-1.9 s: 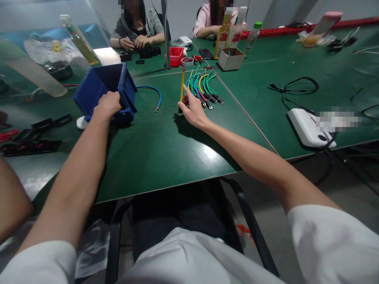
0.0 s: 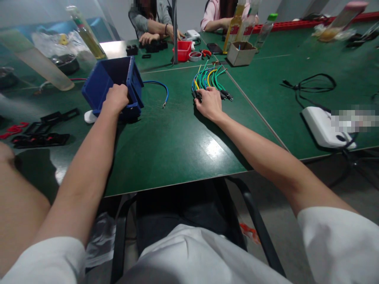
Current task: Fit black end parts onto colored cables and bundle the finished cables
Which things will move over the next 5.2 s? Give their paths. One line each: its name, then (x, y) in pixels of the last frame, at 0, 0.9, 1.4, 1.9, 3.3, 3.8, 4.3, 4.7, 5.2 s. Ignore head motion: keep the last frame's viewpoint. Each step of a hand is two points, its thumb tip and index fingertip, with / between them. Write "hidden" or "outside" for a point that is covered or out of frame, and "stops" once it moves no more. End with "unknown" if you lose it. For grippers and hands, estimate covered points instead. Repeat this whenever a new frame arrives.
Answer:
right hand: (196, 100)/(196, 95) (198, 96)/(196, 99) (181, 106)/(181, 108) (181, 106)/(182, 109) (182, 106)/(183, 109) (182, 106)/(183, 109) (180, 106)/(181, 107) (178, 107)/(180, 107) (158, 99)/(170, 102)

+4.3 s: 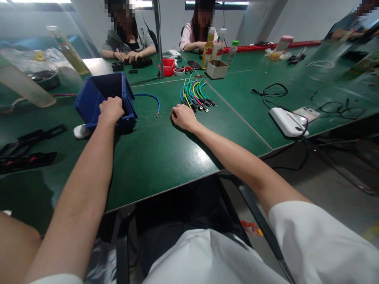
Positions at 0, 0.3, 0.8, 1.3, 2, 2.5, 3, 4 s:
blue cable: (152, 96) (152, 96) (152, 96) (152, 95) (158, 100) (165, 91) (188, 87) (195, 61)
right hand: (174, 114)/(174, 115) (172, 115)/(173, 115) (153, 109)/(163, 111) (163, 106)/(166, 109) (172, 112)/(174, 118) (178, 102)/(180, 109) (180, 99)/(184, 104) (179, 96)/(182, 98)

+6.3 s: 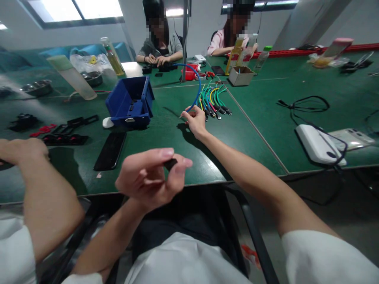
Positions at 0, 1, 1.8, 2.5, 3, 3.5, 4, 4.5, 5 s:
blue cable: (198, 77) (193, 70) (203, 72) (192, 77) (194, 71) (192, 74) (189, 77) (186, 73) (220, 109)
small black end sleeve: (171, 163) (172, 117) (184, 124) (180, 122) (173, 116) (178, 120) stops
left hand: (180, 153)/(172, 145) (174, 118)/(176, 118) (188, 123)/(190, 124) (186, 122)/(183, 121) (174, 118)/(173, 115) (177, 122)/(176, 122) (176, 123)/(178, 121) (178, 125)/(179, 124) (179, 124)/(177, 122)

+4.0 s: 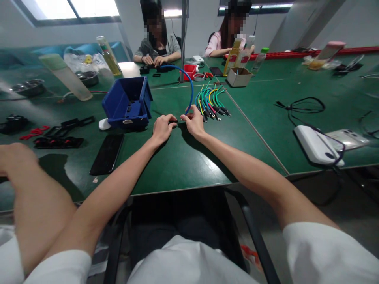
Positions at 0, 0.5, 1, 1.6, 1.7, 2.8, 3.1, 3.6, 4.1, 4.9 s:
blue cable: (189, 77) (186, 74) (220, 110) (220, 100) (222, 104) (213, 70) (212, 69) (209, 67) (204, 69) (217, 111)

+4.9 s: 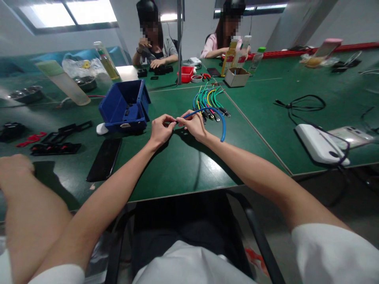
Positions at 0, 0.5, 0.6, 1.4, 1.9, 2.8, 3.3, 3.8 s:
blue cable: (216, 111) (216, 113) (216, 119) (215, 124) (215, 126) (214, 126) (214, 125) (221, 124)

